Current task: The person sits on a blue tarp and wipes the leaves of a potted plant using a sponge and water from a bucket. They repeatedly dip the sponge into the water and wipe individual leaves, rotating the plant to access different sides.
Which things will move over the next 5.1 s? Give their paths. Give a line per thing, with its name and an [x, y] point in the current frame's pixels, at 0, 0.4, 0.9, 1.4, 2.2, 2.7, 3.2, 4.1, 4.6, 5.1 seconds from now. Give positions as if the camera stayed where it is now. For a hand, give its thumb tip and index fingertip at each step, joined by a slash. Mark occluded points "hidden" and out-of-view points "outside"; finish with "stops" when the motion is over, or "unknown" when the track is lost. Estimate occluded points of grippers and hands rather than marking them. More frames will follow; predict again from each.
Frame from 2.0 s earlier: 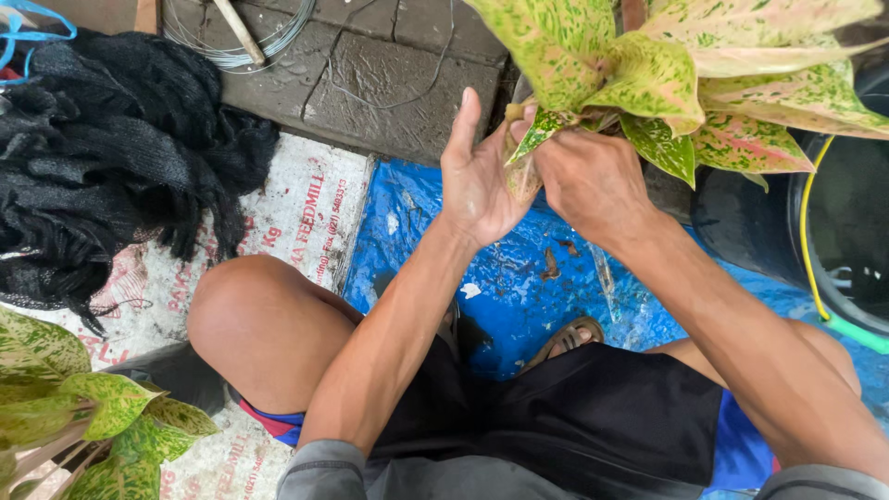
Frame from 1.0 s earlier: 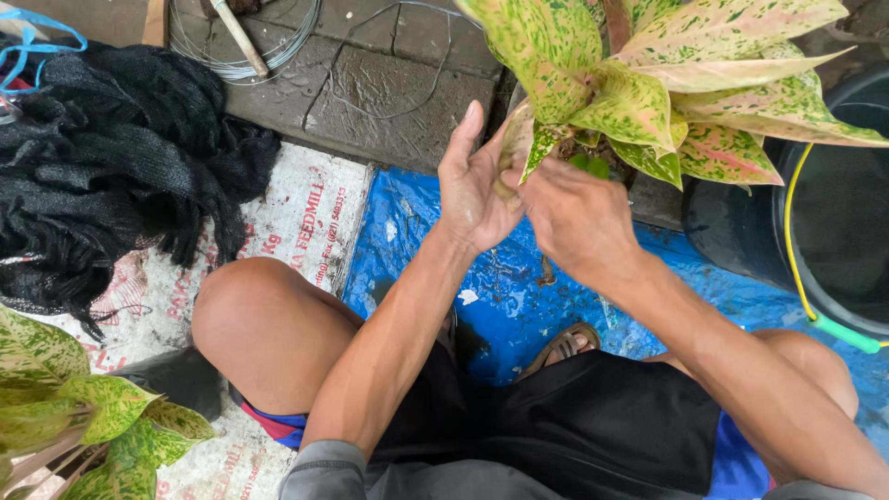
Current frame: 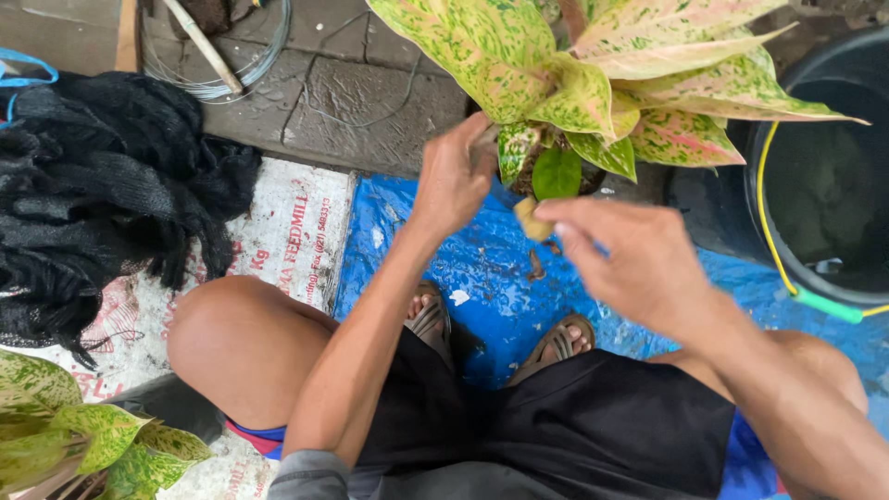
yellow-brown sponge: [532, 218] [586, 263] [807, 207] [769, 206] [823, 185] [809, 189] [888, 188] [732, 266] [626, 318] hidden
potted plant with speckled green and pink leaves: [576, 90] [564, 81] [561, 82] [552, 69] [574, 73] [574, 73] [555, 79] [577, 84] [551, 93] [551, 98]
left hand: [483, 158]/[501, 124] [457, 133]/[481, 109] [451, 188]/[454, 169] [531, 137]/[518, 85] [562, 202]/[566, 185] [576, 184]/[581, 172] [541, 133]/[527, 107] [577, 181]/[576, 159] [569, 215]/[569, 163] [578, 217]/[576, 194]
right hand: [562, 231]/[546, 213] [609, 261]/[583, 255] [838, 196]/[823, 177] [760, 223]/[761, 187] [827, 179]/[846, 162] [812, 185]/[817, 173] outside [620, 284]/[635, 273] [646, 332]/[627, 301] [618, 190]/[596, 176]

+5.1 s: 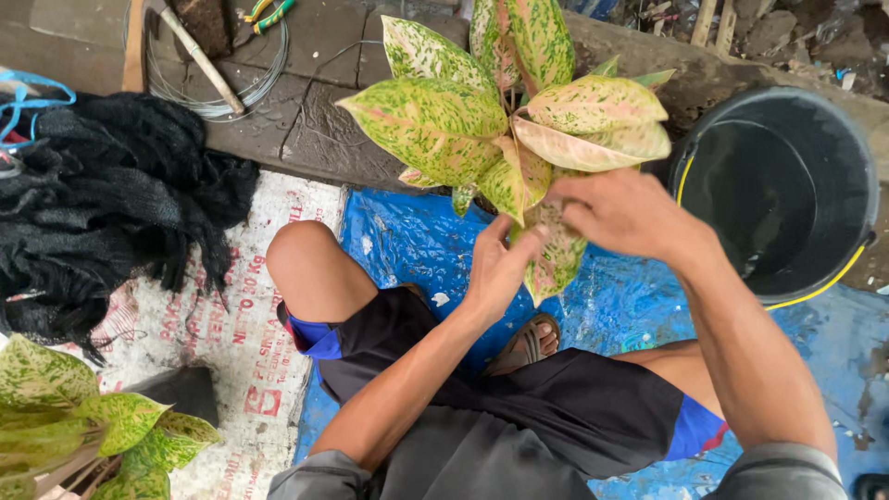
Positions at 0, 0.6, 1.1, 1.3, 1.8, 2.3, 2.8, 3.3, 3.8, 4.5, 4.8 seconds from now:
potted plant with speckled green and pink leaves: [514, 139] [521, 119] [517, 118] [508, 118] [506, 127] [503, 117] [505, 116] [507, 117] [508, 122] [505, 125] [500, 129]
left hand: [538, 232]/[538, 212] [535, 206]/[540, 180] [516, 163]/[535, 155] [532, 191]/[538, 154] [503, 214]/[528, 189] [474, 197]/[510, 179] [473, 197]/[510, 179] [466, 197]/[506, 173] [461, 193]/[499, 164] [446, 182]/[499, 160] [459, 197]/[503, 166]
right hand: [568, 211]/[553, 199] [588, 152]/[572, 136] [558, 182]/[549, 166] [545, 184]/[534, 165] [535, 177]/[531, 161] [516, 196]/[497, 185] [524, 167]/[511, 155] [527, 160]/[515, 146] [542, 181]/[529, 166] [533, 199]/[510, 185] [540, 247]/[505, 227]

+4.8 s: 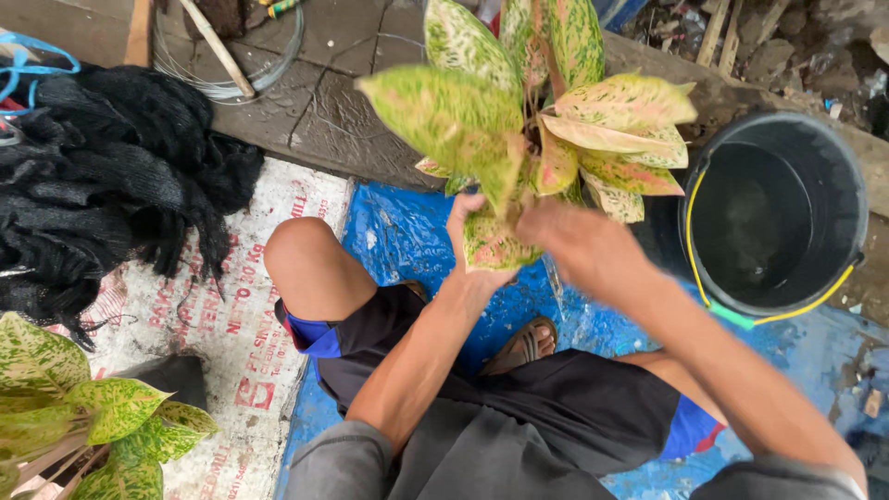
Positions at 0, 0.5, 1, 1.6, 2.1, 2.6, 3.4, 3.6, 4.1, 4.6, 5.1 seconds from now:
yellow-brown sponge: hidden hidden [482, 263] hidden hidden hidden [494, 256] [489, 255] [597, 244] [568, 190] [550, 189]
left hand: [478, 196]/[522, 169] [479, 196]/[525, 167] [485, 186]/[529, 165] [468, 189]/[533, 179] [490, 208]/[531, 188] [463, 178]/[525, 161] [468, 196]/[526, 183] [473, 189]/[514, 173] [517, 210]/[518, 147] [539, 218]/[514, 209] [536, 212]/[529, 189]
right hand: [556, 251]/[524, 228] [552, 280]/[529, 246] [519, 295]/[498, 261] [535, 246]/[515, 226] [550, 173]/[536, 155] [526, 207]/[505, 178] [512, 246]/[507, 236] [509, 272]/[499, 256] [617, 253]/[613, 247] [573, 208]/[574, 187] [551, 204]/[556, 185]

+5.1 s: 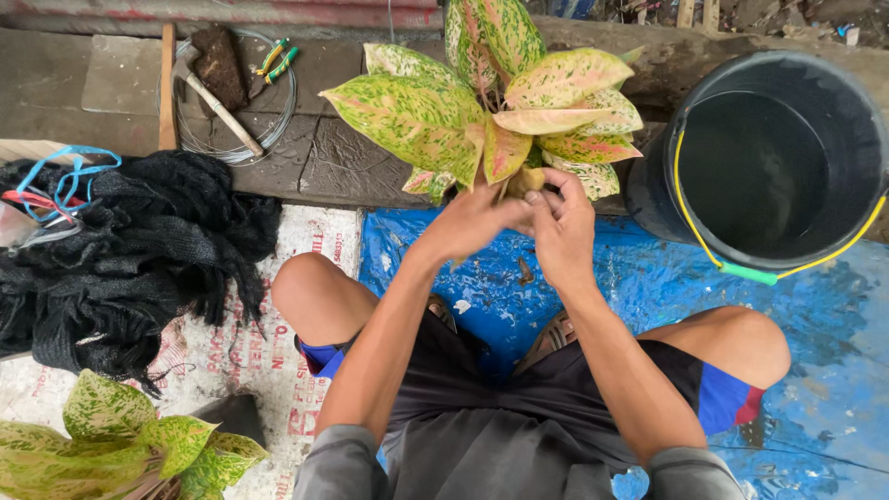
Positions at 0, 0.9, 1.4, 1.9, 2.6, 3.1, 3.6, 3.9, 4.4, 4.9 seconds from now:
yellow-brown sponge: [529, 181] [486, 119] [483, 112] [445, 160] [437, 221] hidden hidden hidden hidden hidden
potted plant with speckled green and pink leaves: [493, 125] [487, 112] [483, 112] [484, 117] [486, 120] [490, 118] [494, 113] [504, 112] [500, 102] [490, 106]
left hand: [518, 204]/[513, 185] [435, 143]/[463, 142] [442, 150]/[472, 141] [444, 140]/[469, 141] [432, 155]/[464, 133] [448, 146]/[481, 123] [477, 209]/[501, 137] [514, 156]/[515, 111] [484, 90]/[468, 128] [459, 85]/[467, 122]
right hand: [533, 194]/[535, 176] [494, 130]/[495, 126] [498, 123]/[498, 106] [465, 167]/[453, 146] [462, 249]/[448, 229] [510, 162]/[513, 160] [526, 135]/[517, 125] [529, 137]/[521, 124] [509, 127]/[509, 121] [493, 147]/[490, 136]

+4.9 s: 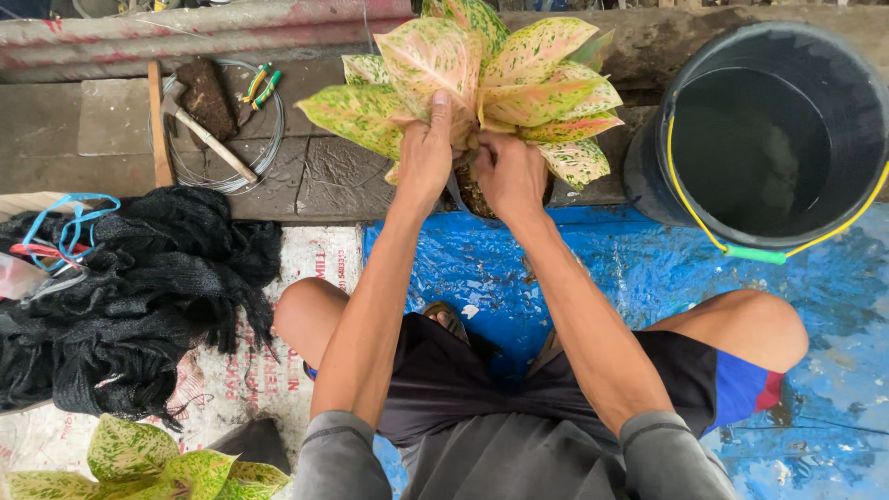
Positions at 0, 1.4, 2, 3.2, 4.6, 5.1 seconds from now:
yellow-brown sponge: hidden [491, 146] [475, 197] [448, 283] [553, 139] [474, 286]
potted plant with speckled green and pink leaves: [475, 111] [482, 119] [476, 125] [476, 132] [483, 118] [479, 129]
left hand: [441, 95]/[455, 129] [452, 173]/[474, 149] [451, 184]/[474, 162] [433, 196]/[463, 171] [519, 247]/[528, 191] [465, 206]/[488, 199]
right hand: [483, 152]/[479, 140] [498, 160]/[496, 150] [487, 196]/[482, 184] [480, 289]/[465, 277] [564, 137]/[549, 106] [500, 298]/[488, 280]

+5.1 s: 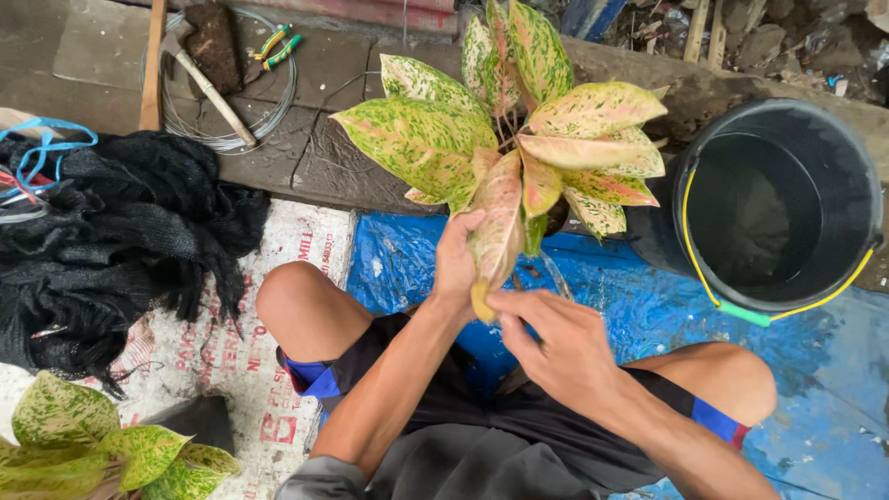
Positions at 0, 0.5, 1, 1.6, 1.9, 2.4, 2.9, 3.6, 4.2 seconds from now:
yellow-brown sponge: [482, 300] [577, 223] [636, 195] [816, 97] [747, 209] [786, 139] [511, 212] [523, 175] [499, 197]
potted plant with speckled green and pink leaves: [511, 143] [511, 142] [518, 139] [520, 145] [518, 147] [524, 150] [524, 146] [538, 142] [523, 141]
left hand: [476, 215]/[499, 212] [530, 287]/[535, 236] [490, 183]/[540, 184] [517, 202]/[521, 169] [506, 197]/[513, 181] [533, 216]/[522, 191] [550, 235]/[541, 201] [539, 236]/[526, 180] [465, 196]/[503, 168]
right hand: [506, 317]/[498, 297] [589, 222]/[567, 190] [654, 183]/[633, 124] [847, 88]/[813, 58] [735, 223]/[740, 203] [767, 142]/[760, 119] [526, 207]/[498, 205] [548, 176]/[538, 166] [516, 199]/[510, 192]

